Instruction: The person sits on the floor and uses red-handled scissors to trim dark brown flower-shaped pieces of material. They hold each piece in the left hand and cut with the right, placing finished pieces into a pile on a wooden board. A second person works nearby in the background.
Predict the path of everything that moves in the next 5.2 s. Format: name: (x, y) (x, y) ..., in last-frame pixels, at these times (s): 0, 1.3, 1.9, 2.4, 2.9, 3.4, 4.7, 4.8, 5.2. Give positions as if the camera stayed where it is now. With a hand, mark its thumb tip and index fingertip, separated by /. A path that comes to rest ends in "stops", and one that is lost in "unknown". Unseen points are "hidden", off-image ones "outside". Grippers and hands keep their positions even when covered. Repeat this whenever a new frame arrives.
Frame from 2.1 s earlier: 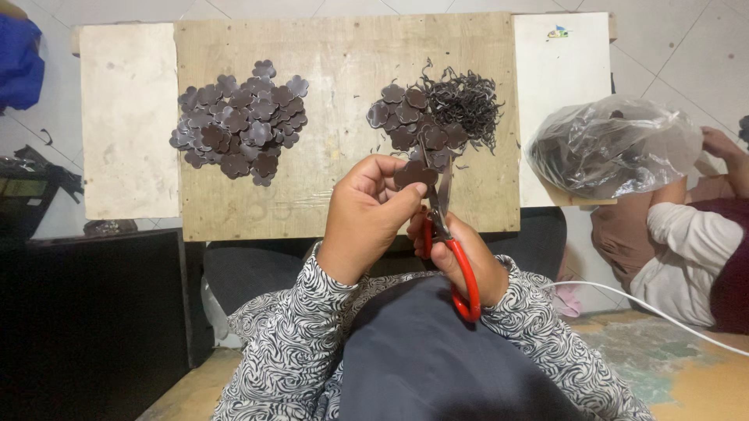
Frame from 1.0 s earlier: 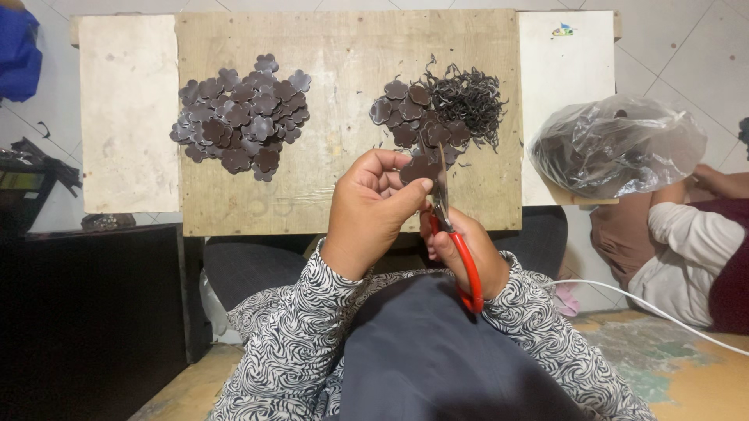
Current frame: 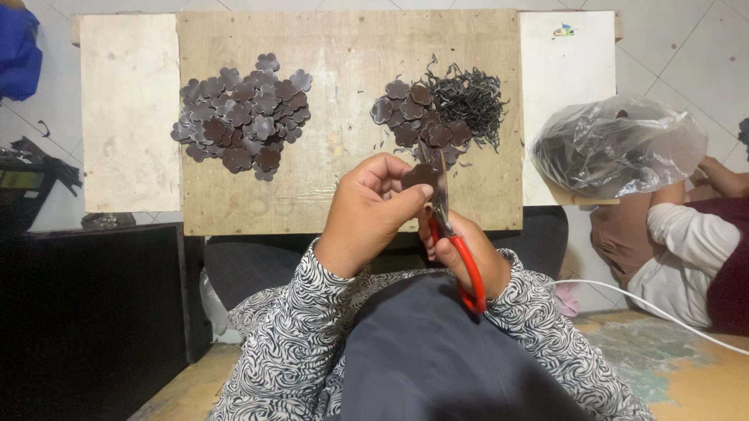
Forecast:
dark brown flower-shaped piece: (420, 179) (434, 186) (437, 183) (433, 186) (433, 184) (419, 187) (405, 172) (405, 173) (422, 175)
left hand: (425, 189)/(419, 182) (429, 189)/(427, 188) (433, 187)/(430, 191) (424, 181)/(429, 178) (424, 177)/(427, 173) (413, 178)/(415, 177) (406, 170)/(407, 172) (408, 172)/(409, 174) (425, 175)/(424, 183)
right hand: (440, 244)/(425, 241) (454, 237)/(421, 238) (446, 227)/(427, 227) (442, 232)/(427, 238) (443, 229)/(430, 240) (435, 231)/(431, 247) (429, 233)/(432, 241) (427, 232)/(427, 240) (444, 238)/(424, 240)

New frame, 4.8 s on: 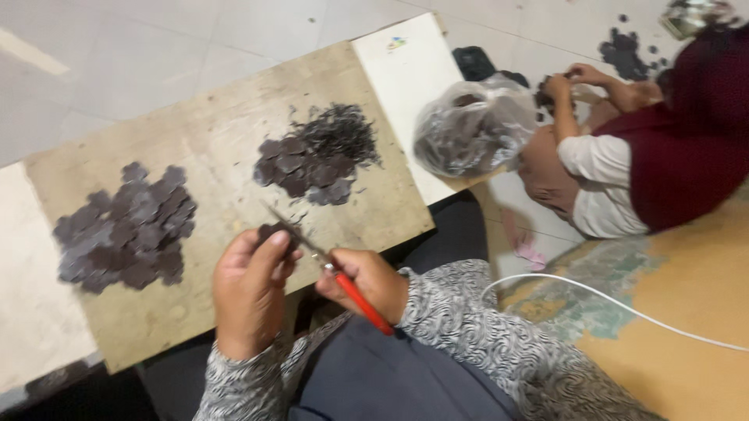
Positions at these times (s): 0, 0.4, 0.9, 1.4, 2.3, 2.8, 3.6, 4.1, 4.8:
right hand: (318, 284)/(330, 286) (329, 286)/(326, 288) (324, 282)/(323, 283) (323, 283)/(308, 268) (321, 284)/(334, 291) (320, 286)/(332, 290) (324, 284)/(337, 289) (325, 285)/(328, 287) (322, 296)/(328, 287)

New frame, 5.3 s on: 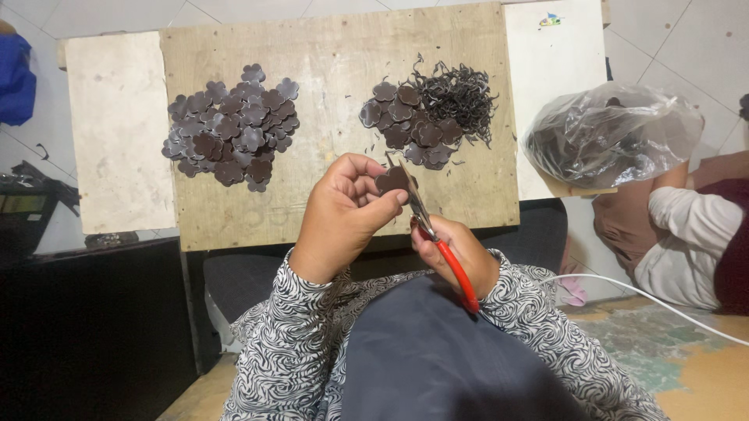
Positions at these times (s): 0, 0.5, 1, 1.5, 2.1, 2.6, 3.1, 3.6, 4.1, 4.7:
red-handled scissors: (426, 225) (429, 226) (432, 222) (432, 221) (434, 219) (430, 220) (430, 219) (427, 216) (436, 207) (435, 205)
dark brown flower-shaped piece: (393, 184) (408, 194) (415, 193) (418, 192) (413, 191) (407, 189) (405, 189) (400, 187) (401, 179) (393, 174)
left hand: (399, 195)/(387, 176) (412, 200)/(409, 199) (416, 195)/(415, 194) (419, 196)/(412, 202) (416, 194)/(412, 197) (406, 187)/(407, 193) (406, 187)/(404, 195) (403, 186)/(402, 191) (405, 185)/(404, 181) (399, 185)/(400, 175)
right hand: (421, 245)/(420, 251) (436, 252)/(415, 255) (443, 247)/(413, 252) (436, 239)/(415, 250) (433, 237)/(422, 246) (434, 240)/(417, 245) (429, 240)/(419, 246) (426, 230)/(423, 248) (438, 219)/(422, 239) (433, 216)/(422, 237)

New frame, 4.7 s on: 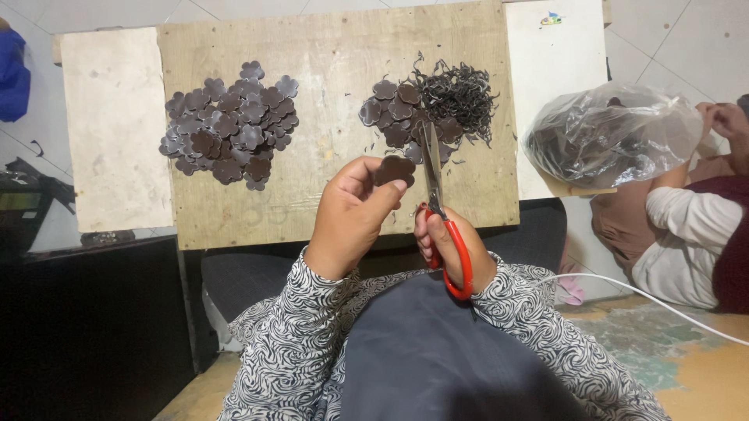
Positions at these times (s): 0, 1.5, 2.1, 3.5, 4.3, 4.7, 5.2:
red-handled scissors: (437, 205) (428, 209) (425, 207) (429, 214) (440, 219) (442, 216) (431, 222)
dark brown flower-shaped piece: (394, 173) (398, 172) (397, 172) (405, 171) (413, 178) (421, 178) (402, 181)
left hand: (400, 184)/(402, 174) (402, 183)/(402, 175) (402, 182)/(403, 176) (405, 179)/(406, 173) (415, 182)/(416, 185) (406, 177)/(417, 180) (405, 189)/(406, 191)
right hand: (434, 215)/(423, 237) (419, 223)/(415, 234) (411, 223)/(411, 232) (420, 237)/(418, 242) (435, 242)/(426, 243) (445, 233)/(427, 241) (437, 245)/(415, 247)

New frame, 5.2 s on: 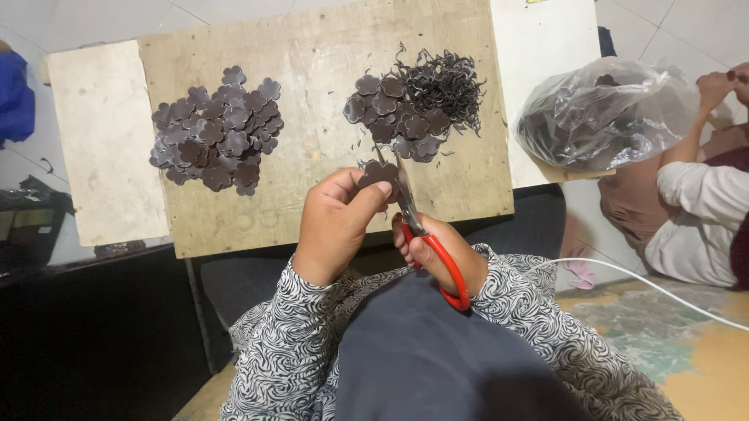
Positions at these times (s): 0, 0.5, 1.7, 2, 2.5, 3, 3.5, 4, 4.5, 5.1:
red-handled scissors: (412, 220) (396, 223) (394, 222) (396, 224) (400, 225) (398, 227) (400, 224) (413, 226) (417, 223) (408, 225)
dark brown flower-shaped piece: (379, 180) (363, 184) (363, 179) (359, 181) (361, 180) (368, 185) (369, 184) (389, 189) (391, 187) (384, 194)
left hand: (383, 187)/(385, 190) (367, 191)/(370, 193) (366, 186)/(371, 192) (363, 188)/(370, 192) (363, 189)/(368, 191) (370, 195)/(373, 198) (373, 194)/(373, 192) (390, 194)/(388, 193) (396, 190)/(393, 183) (385, 196)/(383, 195)
right hand: (415, 244)/(399, 245) (397, 245)/(386, 247) (393, 242)/(391, 252) (395, 248)/(397, 253) (396, 247)/(400, 254) (393, 255)/(394, 252) (395, 246)/(399, 252) (424, 256)/(394, 249) (419, 247)/(407, 248) (412, 251)/(393, 246)

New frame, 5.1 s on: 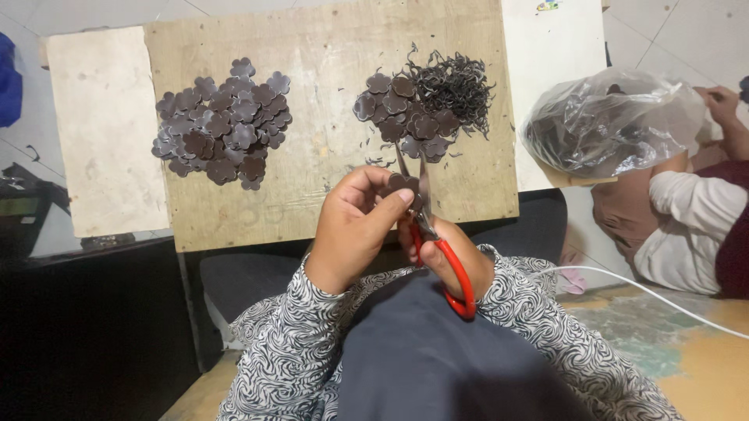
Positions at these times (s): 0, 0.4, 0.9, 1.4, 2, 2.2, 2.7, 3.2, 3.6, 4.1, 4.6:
red-handled scissors: (424, 223) (408, 224) (413, 224) (420, 221) (420, 220) (420, 215) (433, 208) (439, 210) (440, 210) (476, 197) (474, 193)
dark brown flower-shaped piece: (403, 192) (394, 195) (404, 202) (409, 200) (408, 199) (410, 197) (407, 196) (409, 206) (407, 218) (430, 215) (425, 202)
left hand: (403, 194)/(401, 192) (387, 194)/(383, 189) (402, 204)/(398, 198) (402, 202)/(399, 199) (402, 195)/(398, 195) (400, 192)/(396, 191) (397, 208)/(395, 197) (406, 224)/(413, 223) (418, 232)/(416, 237) (411, 213)/(423, 196) (414, 211)/(412, 198)
right hand: (430, 249)/(405, 244) (423, 254)/(382, 251) (422, 256)/(397, 251) (425, 244)/(410, 252) (414, 243)/(410, 247) (421, 232)/(412, 245) (436, 230)/(413, 242) (432, 234)/(413, 237) (432, 236)/(406, 225) (446, 221)/(427, 213) (435, 212)/(424, 208)

